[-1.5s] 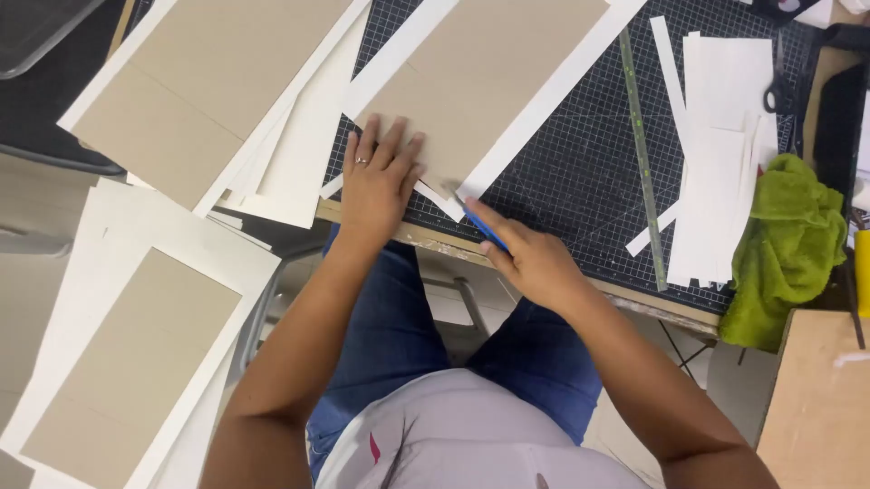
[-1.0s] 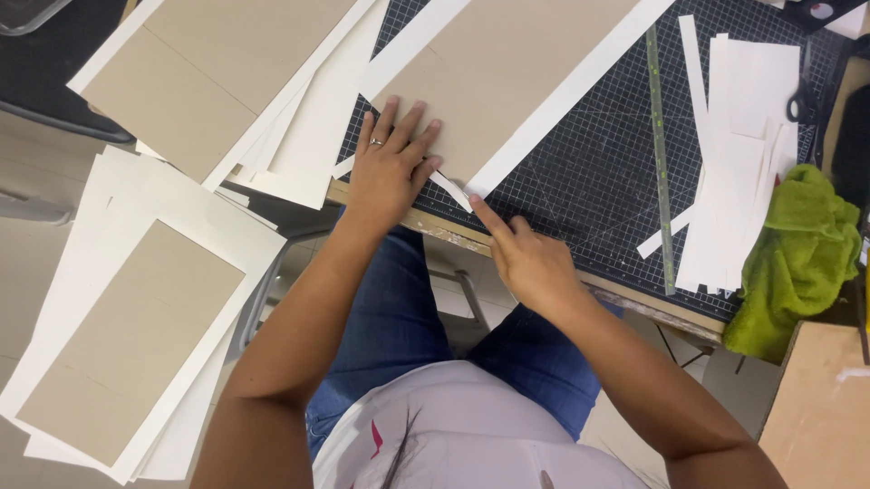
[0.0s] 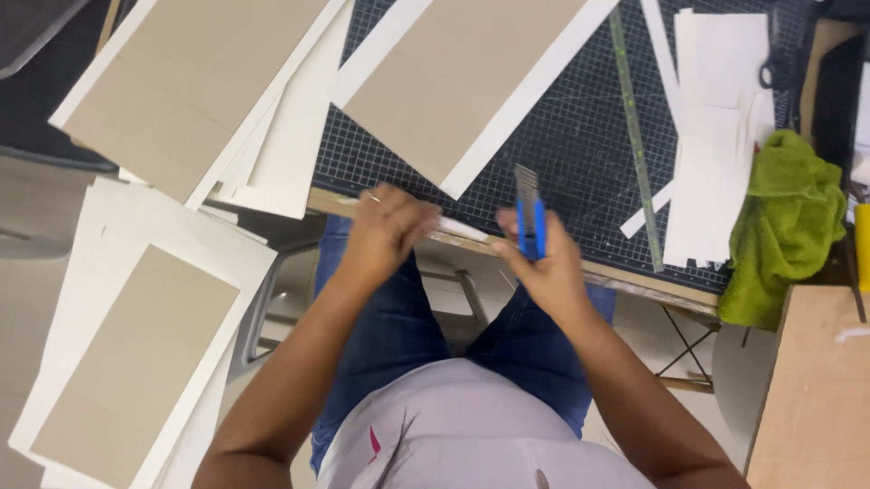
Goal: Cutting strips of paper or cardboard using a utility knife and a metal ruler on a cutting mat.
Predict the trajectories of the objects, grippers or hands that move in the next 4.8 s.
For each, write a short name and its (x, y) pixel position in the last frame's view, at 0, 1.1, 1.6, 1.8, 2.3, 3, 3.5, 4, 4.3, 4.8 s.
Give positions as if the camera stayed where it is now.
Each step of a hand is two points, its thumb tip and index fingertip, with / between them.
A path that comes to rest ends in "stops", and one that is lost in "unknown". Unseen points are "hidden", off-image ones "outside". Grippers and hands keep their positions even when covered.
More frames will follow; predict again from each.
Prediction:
blue utility knife: (530, 220) outside (573, 90) (557, 151) (567, 90) (548, 95) (549, 150) (553, 222) (591, 227) outside
cardboard panel on white paper: (469, 57) (479, 36) (429, 86) (395, 95) (388, 111) (386, 115) (386, 113) (384, 112) (390, 111) (396, 108)
left hand: (442, 224)/(432, 219) (393, 142)/(361, 126) (307, 112)/(254, 72) (254, 86)/(221, 35) (527, 113)/(530, 79) (524, 112)/(527, 82) (525, 106)/(526, 74) (525, 107)/(528, 74) (519, 107)/(530, 84) (376, 228)/(350, 206)
right hand: (487, 242)/(510, 224) outside (550, 117)/(572, 102) (534, 169)/(553, 158) (559, 114)/(575, 70) (545, 118)/(552, 82) (547, 172)/(553, 134) (549, 246)/(557, 203) (579, 244)/(588, 200) outside

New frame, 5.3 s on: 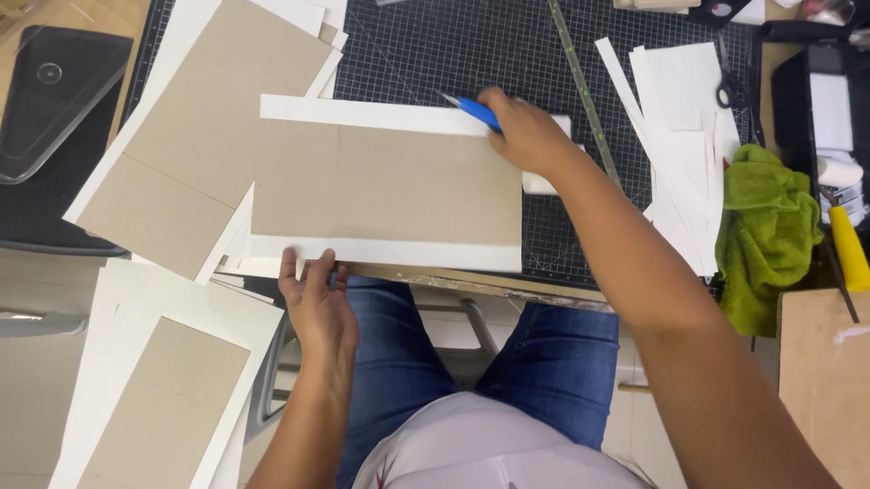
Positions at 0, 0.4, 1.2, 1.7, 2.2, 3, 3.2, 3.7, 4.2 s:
blue utility knife: (477, 111) (565, 215) (488, 221) (446, 242) (446, 245) (486, 303) (491, 294) (740, 238) (648, 275)
long greenish metal ruler: (580, 88) (580, 88) (580, 88) (580, 88) (580, 88) (580, 88) (580, 88) (580, 88) (670, 130)
cardboard panel on white paper: (387, 183) (443, 195) (478, 109) (473, 109) (474, 114) (473, 115) (473, 115) (488, 111) (500, 160)
wide white paper offcut: hidden hidden (395, 236) (376, 206) (371, 208) (372, 227) (402, 243) (737, 146) hidden
left hand: (328, 255)/(287, 252) (387, 193)/(371, 159) (403, 173)/(401, 140) (405, 177)/(397, 142) (405, 177)/(397, 141) (410, 288)/(422, 269) (445, 297)/(455, 286) (460, 126)/(433, 72) (460, 241)/(441, 194)
right hand: (491, 136)/(482, 105) (555, 240)/(562, 206) (472, 232)/(482, 186) (447, 256)/(436, 224) (455, 267)/(437, 229) (466, 295)/(475, 290) (461, 302)/(483, 276) (712, 216)/(736, 224) (631, 276)/(653, 274)

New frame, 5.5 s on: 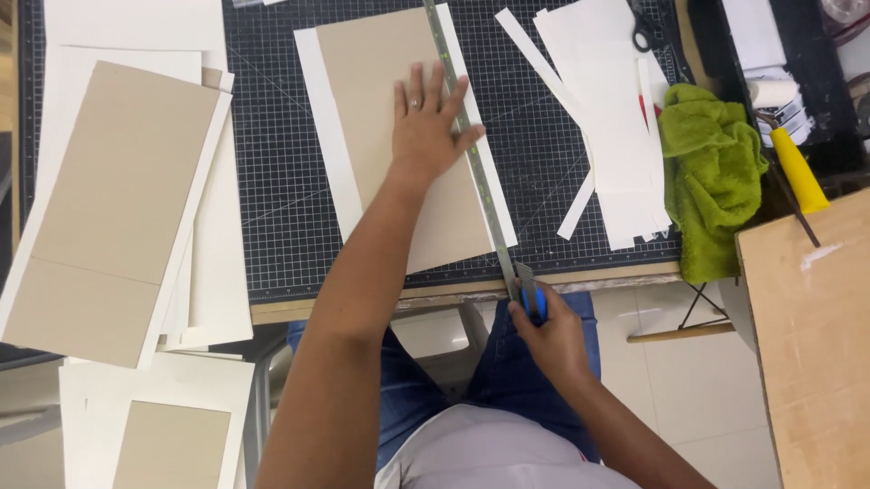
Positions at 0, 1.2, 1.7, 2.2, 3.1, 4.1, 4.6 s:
blue utility knife: (534, 297) (464, 29) (451, 35) (448, 30) (496, 210) (523, 305) (512, 175)
cardboard panel on white paper: (402, 140) (401, 139) (401, 142) (397, 135) (400, 135) (400, 140) (388, 130)
long thin white paper strip: hidden hidden hidden hidden hidden (485, 153) (488, 130)
left hand: (486, 127)/(466, 76) (473, 125)/(454, 73) (468, 133)/(450, 77) (466, 134)/(448, 76) (465, 136)/(450, 76) (473, 175)/(463, 109) (468, 179)/(452, 110)
right hand: (514, 305)/(519, 281) (461, 48)/(465, 17) (451, 45)/(451, 18) (449, 45)/(449, 19) (493, 225)/(497, 192) (523, 327)/(525, 289) (513, 194)/(519, 161)

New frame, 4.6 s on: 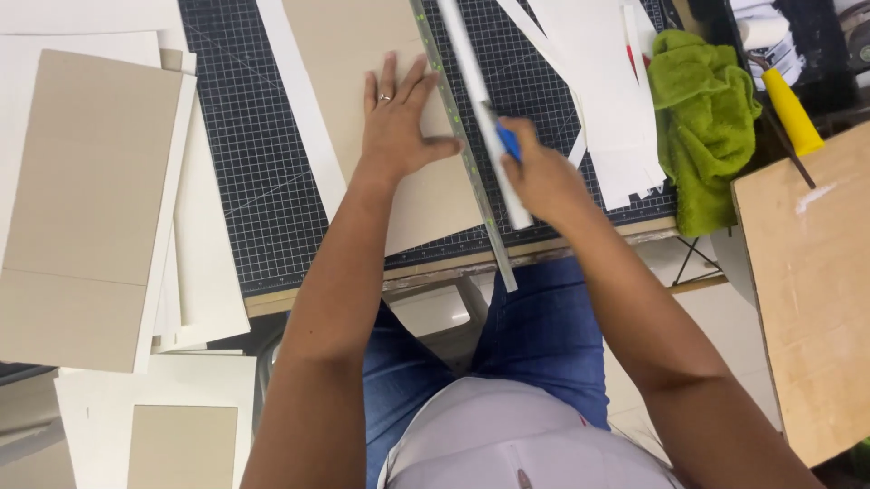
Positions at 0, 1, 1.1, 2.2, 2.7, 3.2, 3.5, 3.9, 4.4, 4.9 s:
blue utility knife: (507, 140) (637, 178) (636, 173) (627, 164) (605, 181) (617, 194) (601, 194) (597, 240) (545, 240) (525, 269)
long greenish metal ruler: (447, 102) (533, 83) (529, 81) (514, 63) (510, 67) (517, 70) (509, 83) (504, 102) (463, 97) (455, 104)
cardboard panel on white paper: (374, 102) (383, 125) (383, 125) (359, 178) (396, 121) (396, 126) (393, 120) stops
left hand: (462, 149)/(438, 77) (421, 312)/(416, 292) (406, 320)/(403, 302) (231, 158)/(219, 104) (465, 131)/(436, 82) (467, 146)/(441, 92) (466, 140)/(441, 88) (463, 138)/(440, 82) (464, 119)/(441, 73) (468, 115)/(452, 67)
right hand: (510, 160)/(514, 124) (595, 203)/(632, 194) (589, 193)/(637, 178) (596, 196)/(625, 174) (583, 210)/(608, 183) (587, 212)/(618, 199) (579, 223)/(604, 203) (561, 262)/(594, 246) (511, 265)/(524, 236) (504, 289)/(510, 254)

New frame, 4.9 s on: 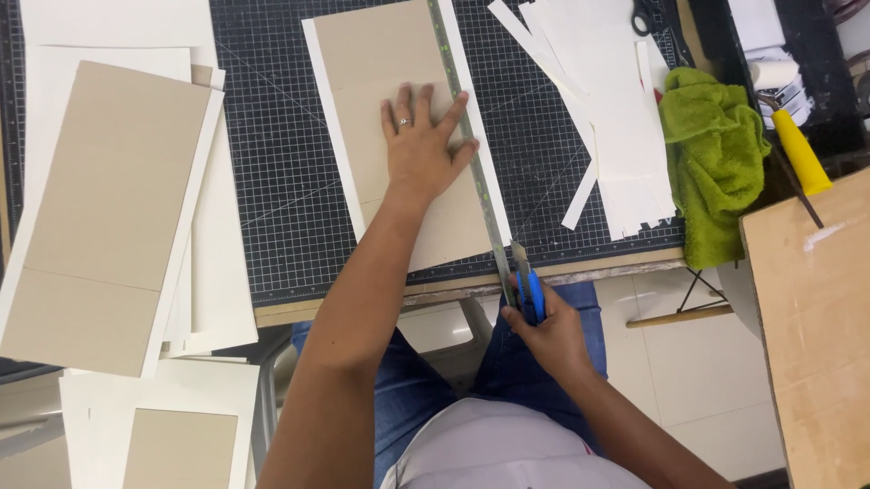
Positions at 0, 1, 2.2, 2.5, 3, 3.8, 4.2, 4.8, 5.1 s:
blue utility knife: (529, 292) (456, 34) (498, 217) (511, 277) (535, 223) (563, 256) (613, 192) (475, 151) (471, 179)
long greenish metal ruler: (466, 129) (466, 134) (468, 133) (465, 127) (463, 131) (481, 135) (524, 82) (535, 105) (535, 105)
cardboard panel on white paper: (404, 136) (406, 141) (401, 134) (396, 128) (395, 125) (401, 136) (398, 141) (393, 145) (389, 176)
left hand: (478, 140)/(465, 93) (473, 150)/(457, 101) (471, 157)/(459, 101) (470, 155)/(458, 101) (468, 156)/(458, 101) (471, 234)/(456, 181) (468, 305)/(441, 216) (408, 288)/(366, 231) (399, 341)/(379, 272)
right hand: (506, 311)/(514, 277) (455, 50)/(459, 7) (499, 238)/(502, 195) (517, 310)/(519, 263) (531, 252)/(535, 203) (535, 277)/(559, 261) (573, 215)/(612, 204) (450, 182)/(471, 164) (441, 217)/(465, 194)

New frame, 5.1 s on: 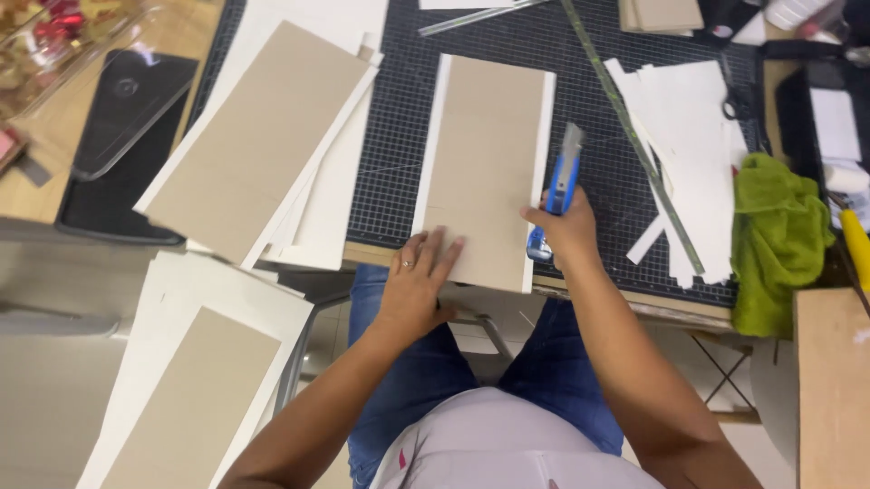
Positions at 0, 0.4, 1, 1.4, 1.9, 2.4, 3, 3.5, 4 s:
blue utility knife: (559, 187) (579, 218) (549, 240) (538, 246) (545, 241) (613, 251) (579, 161) (555, 143) (555, 164)
cardboard panel on white paper: (485, 170) (434, 104) (249, 148) stops
cardboard panel on white paper: (188, 407) (188, 407) (195, 419) (198, 418) outside (356, 158) (407, 167) stops
left hand: (453, 310)/(459, 240) (329, 221)/(319, 211) (309, 340)/(241, 304) (284, 331)/(281, 329) outside (506, 193)/(501, 193) (540, 162)/(537, 135) stops
right hand: (523, 213)/(548, 200) (540, 225)/(560, 216) (519, 250)/(539, 238) (506, 259)/(527, 243) (511, 257)/(533, 242) (580, 260)/(599, 253) (574, 179)/(591, 142) (550, 165)/(557, 126) (555, 191)/(559, 150)

